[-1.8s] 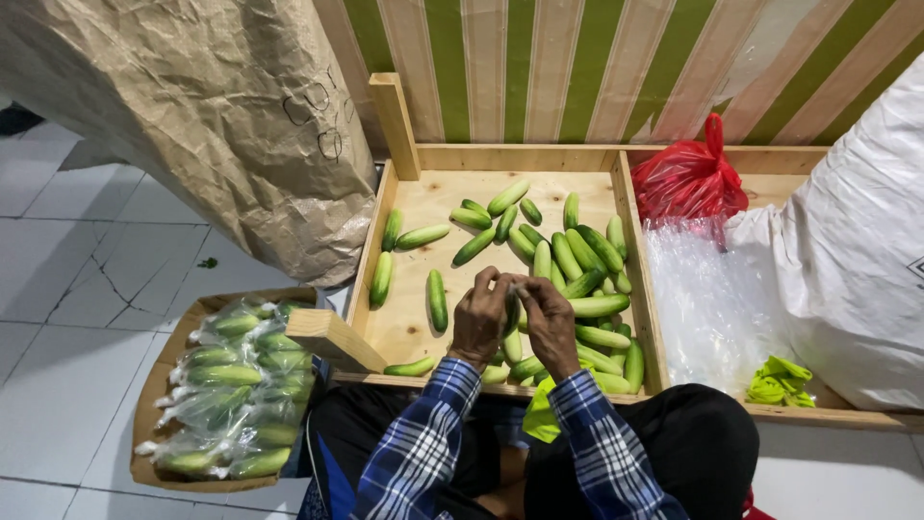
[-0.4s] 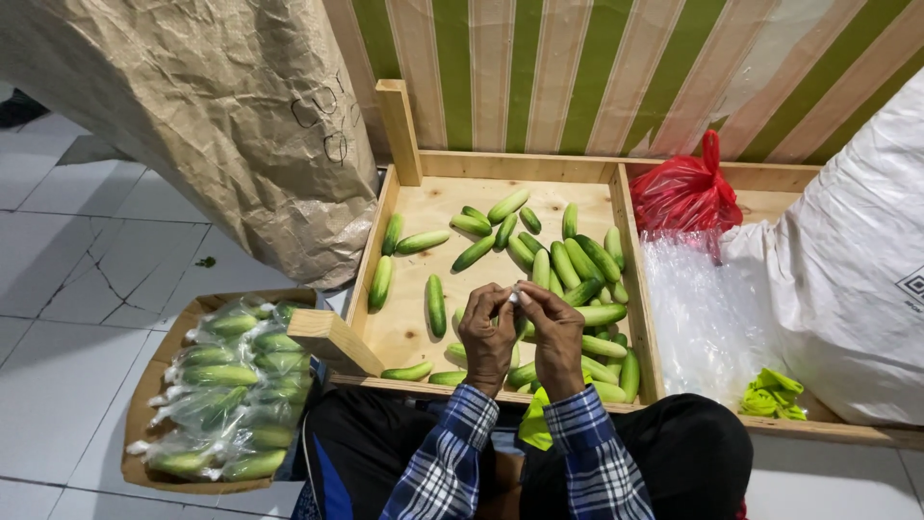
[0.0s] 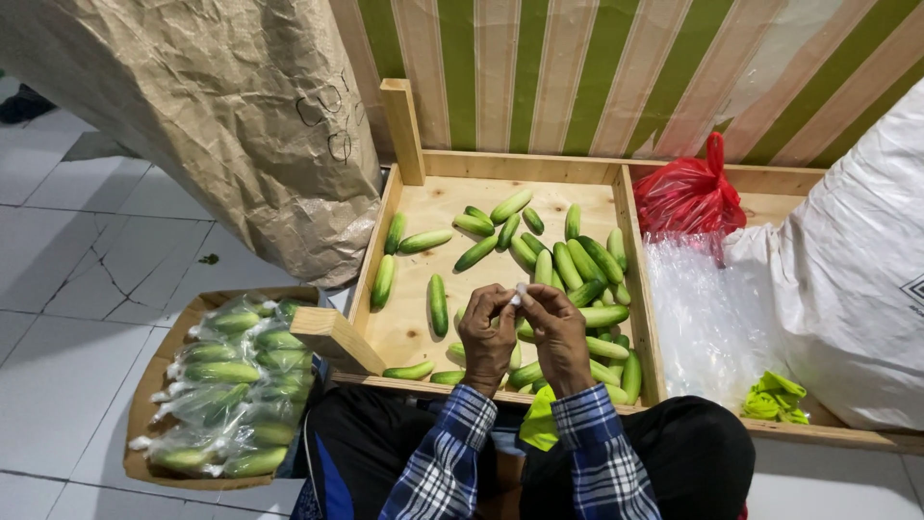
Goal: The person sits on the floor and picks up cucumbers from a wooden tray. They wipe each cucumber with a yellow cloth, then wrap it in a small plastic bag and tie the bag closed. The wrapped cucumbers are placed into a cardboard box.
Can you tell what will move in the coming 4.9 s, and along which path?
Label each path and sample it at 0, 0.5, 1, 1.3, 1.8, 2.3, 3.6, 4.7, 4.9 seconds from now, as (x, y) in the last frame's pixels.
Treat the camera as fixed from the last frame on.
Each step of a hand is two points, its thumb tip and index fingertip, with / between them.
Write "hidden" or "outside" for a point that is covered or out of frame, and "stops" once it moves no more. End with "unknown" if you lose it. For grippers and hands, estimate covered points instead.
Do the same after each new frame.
cucumber in a knotted clear bag: (517, 324) (515, 325) (519, 329) (519, 328) (520, 329) (519, 324) (505, 326) (404, 284) (351, 289)
left hand: (511, 298)/(513, 294) (510, 296)/(511, 296) (511, 301)/(515, 293) (512, 303)/(517, 298) (514, 306)/(520, 297) (515, 299)/(518, 290) (484, 281)/(490, 289) (326, 258)/(337, 259) (254, 270)/(265, 270)
right hand: (522, 296)/(528, 284) (519, 301)/(518, 286) (515, 309)/(520, 290) (524, 304)/(522, 295) (527, 308)/(524, 306) (525, 305)/(519, 296) (502, 301)/(517, 284) (442, 288)/(433, 272) (390, 280)/(380, 276)

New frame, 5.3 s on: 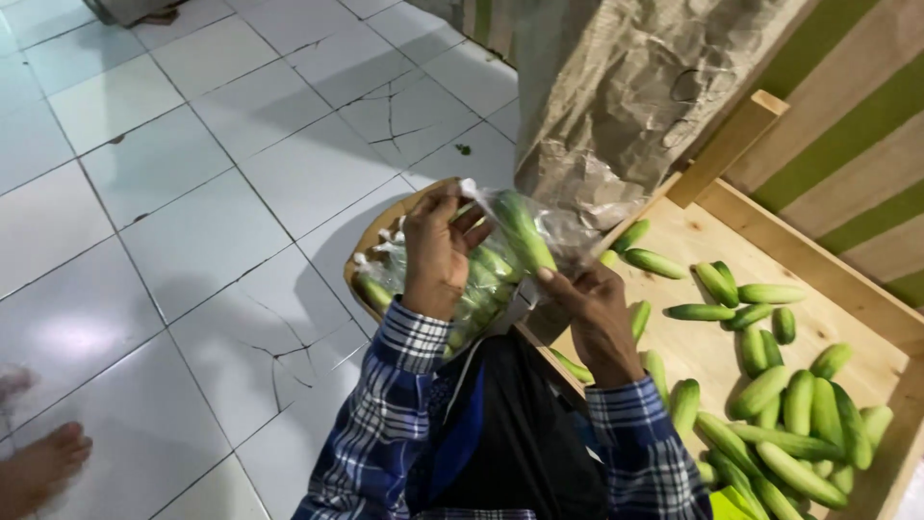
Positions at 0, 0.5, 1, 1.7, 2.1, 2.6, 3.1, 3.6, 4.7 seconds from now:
cucumber in a knotted clear bag: (523, 234) (468, 266) (470, 287) (471, 288) (475, 292) stops
left hand: (454, 188)/(455, 194) (416, 242)/(417, 245) (427, 271)/(434, 271) (453, 284)/(453, 287) (465, 287)/(462, 287) (562, 369)/(563, 370) (741, 461)/(735, 455) (761, 487)/(769, 481) (788, 496)/(821, 481)
right hand: (543, 277)/(553, 261) (482, 273)/(489, 281) (487, 302)/(496, 298) (479, 315)/(485, 311) (482, 339)/(494, 327) (570, 385)/(576, 391) (768, 473)/(770, 459) outside (792, 514)/(799, 473)

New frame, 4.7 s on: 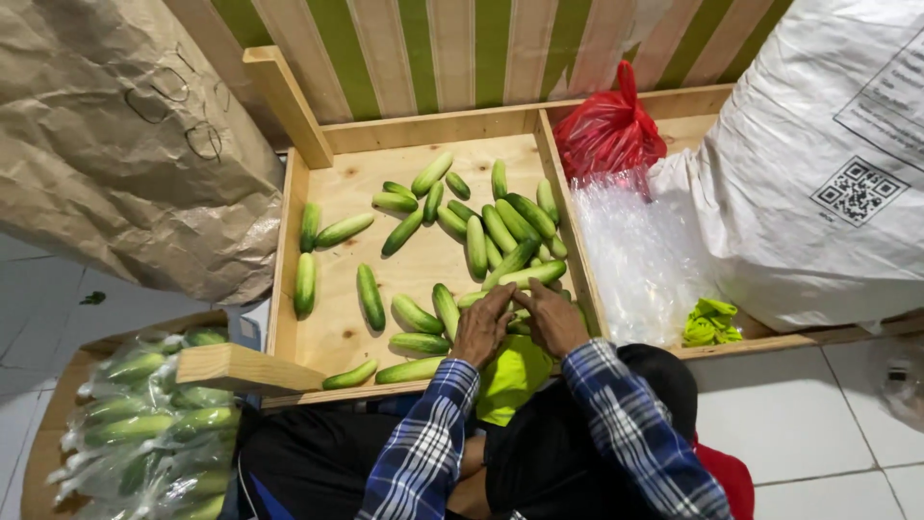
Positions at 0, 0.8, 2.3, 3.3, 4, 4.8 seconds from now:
yellow wiping cloth: (511, 377) (506, 346) (436, 330) (420, 312) (421, 289) (427, 313)
pale green cucumber: (517, 318) (428, 291) (435, 305) (433, 341) stops
left hand: (513, 313)/(517, 284) (409, 287)/(428, 263) (434, 312)/(430, 285) (412, 319)/(421, 291) (409, 315)/(417, 284) (412, 311)/(420, 295)
right hand: (526, 320)/(506, 293) (529, 344)/(527, 318) (476, 362)/(461, 310) (456, 336)/(428, 291) (447, 315)/(432, 268) (452, 329)/(447, 278)

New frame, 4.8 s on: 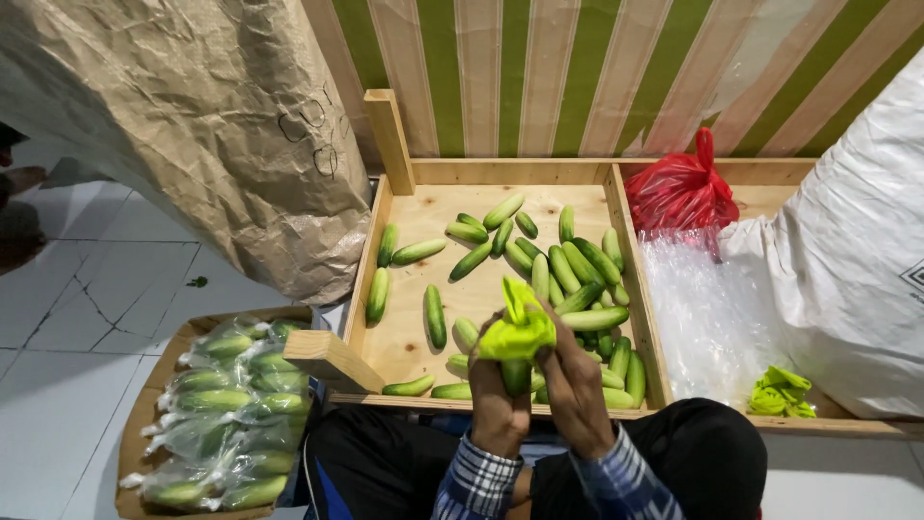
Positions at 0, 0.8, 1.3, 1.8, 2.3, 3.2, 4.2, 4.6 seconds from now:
yellow wiping cloth: (515, 326) (493, 378) (495, 346) (510, 311) (554, 340) (546, 435) stops
pale green cucumber: (515, 358) (505, 337) (500, 328) (508, 355) (501, 342) stops
right hand: (542, 342)/(539, 297) (513, 417)/(503, 374) (527, 377)/(522, 327) (532, 330)/(522, 292) (567, 332)/(562, 323) (580, 376)/(587, 370) (659, 340)/(661, 331) (658, 302)/(676, 306)

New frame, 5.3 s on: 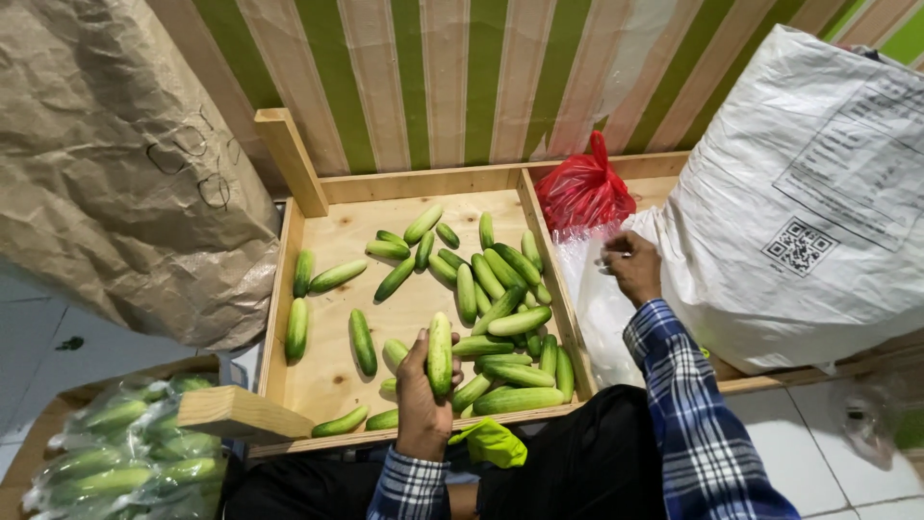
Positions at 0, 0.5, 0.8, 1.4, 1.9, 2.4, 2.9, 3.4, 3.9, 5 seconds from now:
pale green cucumber: (439, 354) (466, 335) (466, 319) (457, 323) (459, 312) (460, 306) (468, 313) (461, 320) (453, 318) (449, 340)
small clear plastic bag: (601, 293) (517, 280) (487, 342) (467, 343) (441, 327) (442, 347) (438, 343) (399, 361) (411, 350) (444, 331)
left hand: (423, 330)/(445, 327) (451, 310)/(467, 315) (450, 304)/(454, 310) (446, 294)/(447, 306) (426, 310)/(431, 308) (434, 302)/(429, 314) (436, 302)/(436, 306) (441, 299)/(446, 301) (430, 293)/(432, 296) (411, 304)/(420, 284)
right hand: (603, 253)/(606, 246) (531, 275)/(508, 268) (464, 322)/(464, 310) (463, 338)/(457, 315) (462, 331)/(459, 310) (462, 325)/(457, 303) (474, 332)/(460, 304) (457, 335)/(444, 311) (455, 334)/(440, 300) (473, 323)/(468, 321)

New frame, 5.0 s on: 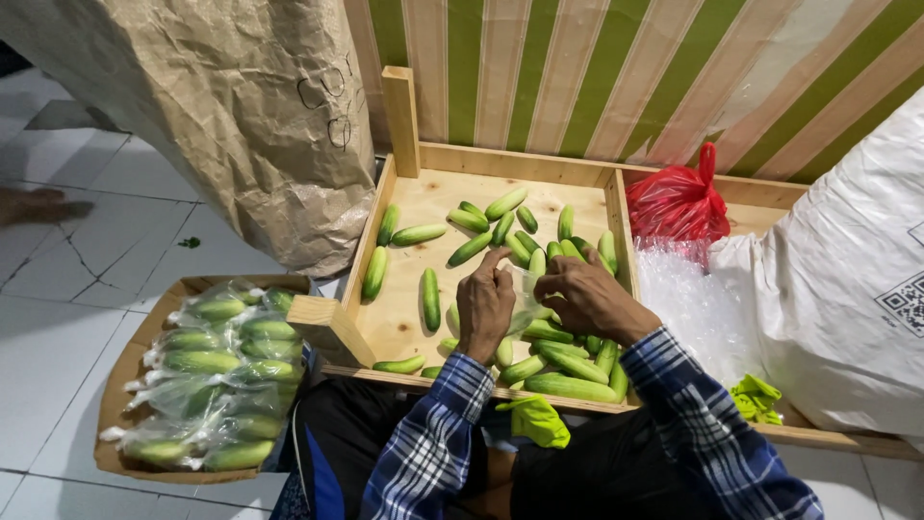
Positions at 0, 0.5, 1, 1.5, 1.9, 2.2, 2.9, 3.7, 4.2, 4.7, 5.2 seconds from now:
pale green cucumber: (525, 315) (523, 323) (503, 342) (502, 341) (505, 345) (507, 345) (513, 342) (522, 339) (532, 331) (534, 313) (519, 330)
left hand: (499, 272)/(512, 256) (520, 278)/(525, 271) (502, 280)/(516, 274) (529, 287)/(524, 271) (522, 266)/(526, 269) (538, 281)/(529, 270) (538, 269)/(536, 274) (549, 274)/(534, 256) (551, 269)/(540, 266) (542, 261)/(556, 275) (548, 276)/(554, 266)
right hand: (550, 306)/(545, 303) (541, 308)/(549, 294) (559, 293)/(557, 296) (566, 284)/(559, 278) (564, 287)/(562, 268) (562, 275)/(565, 265) (548, 275)/(549, 270) (557, 272)/(559, 262) (559, 270)/(560, 266) (548, 271)/(550, 263) (551, 278)/(552, 267)

